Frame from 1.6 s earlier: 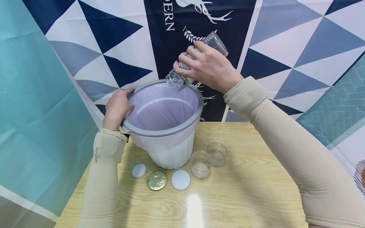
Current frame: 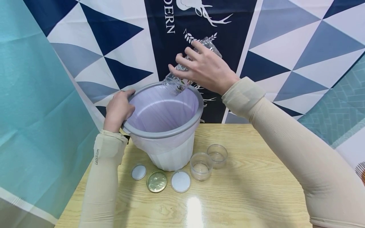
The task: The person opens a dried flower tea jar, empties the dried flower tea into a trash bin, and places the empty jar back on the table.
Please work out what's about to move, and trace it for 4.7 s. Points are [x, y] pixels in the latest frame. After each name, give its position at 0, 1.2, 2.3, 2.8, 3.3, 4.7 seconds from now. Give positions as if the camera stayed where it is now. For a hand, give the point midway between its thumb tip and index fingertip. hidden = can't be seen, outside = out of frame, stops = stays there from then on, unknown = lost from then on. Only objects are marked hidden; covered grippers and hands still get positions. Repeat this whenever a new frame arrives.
clear plastic tea jar: [192, 66] [188, 58] [182, 64] [188, 66] [201, 69] [227, 85]
left hand: [137, 98] [138, 98] [138, 98] [139, 96] [146, 85] [243, 122]
right hand: [188, 67] [184, 59] [183, 71] [186, 69] [199, 63] [229, 83]

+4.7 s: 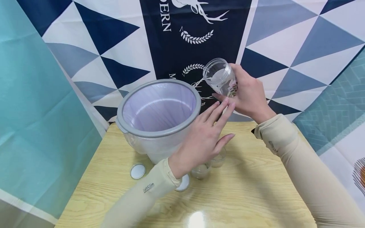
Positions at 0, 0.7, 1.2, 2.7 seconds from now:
clear plastic tea jar: [224, 83] [232, 104] [236, 111] [231, 133]
left hand: [240, 119] [242, 130] [245, 135] unknown
right hand: [226, 81] [236, 102] [242, 111] [235, 132]

